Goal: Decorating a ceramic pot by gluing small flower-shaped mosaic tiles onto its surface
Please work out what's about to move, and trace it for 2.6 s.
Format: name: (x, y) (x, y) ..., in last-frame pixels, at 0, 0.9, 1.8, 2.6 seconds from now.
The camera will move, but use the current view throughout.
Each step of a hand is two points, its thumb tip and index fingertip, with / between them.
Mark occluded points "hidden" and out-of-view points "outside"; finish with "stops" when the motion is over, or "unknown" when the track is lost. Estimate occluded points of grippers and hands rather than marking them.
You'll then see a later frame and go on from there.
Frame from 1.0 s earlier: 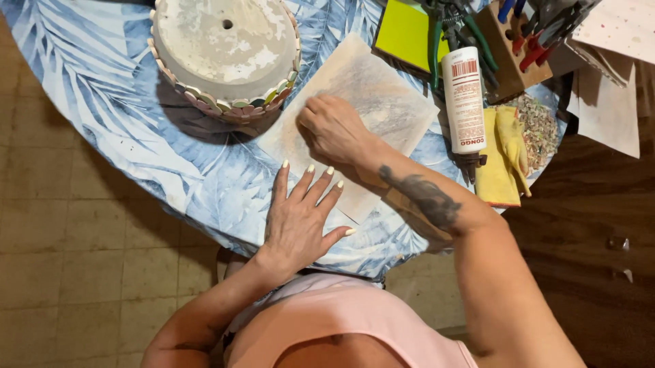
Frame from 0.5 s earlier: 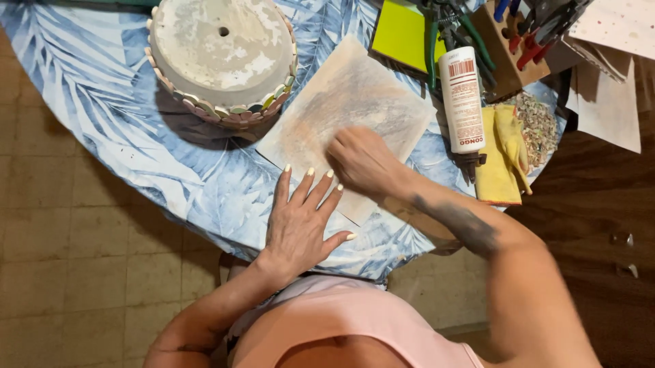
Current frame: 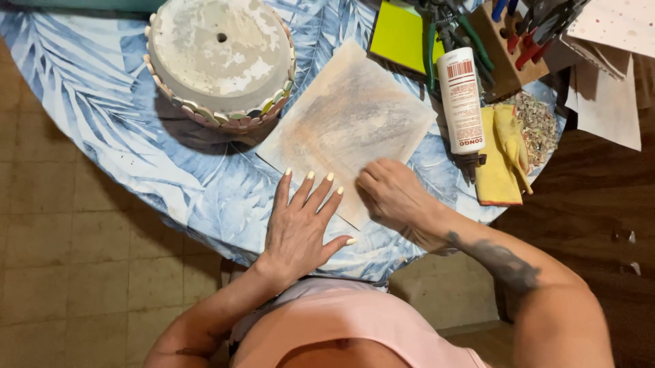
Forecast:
small mosaic tile: hidden (379, 179) (362, 180) hidden
left hand: (352, 238)/(339, 193) (369, 194)/(368, 168) (362, 190)/(364, 184) (354, 233)/(343, 202)
right hand: (355, 184)/(363, 184) (386, 178)/(381, 186) (369, 176)/(367, 194) (336, 176)/(347, 178)

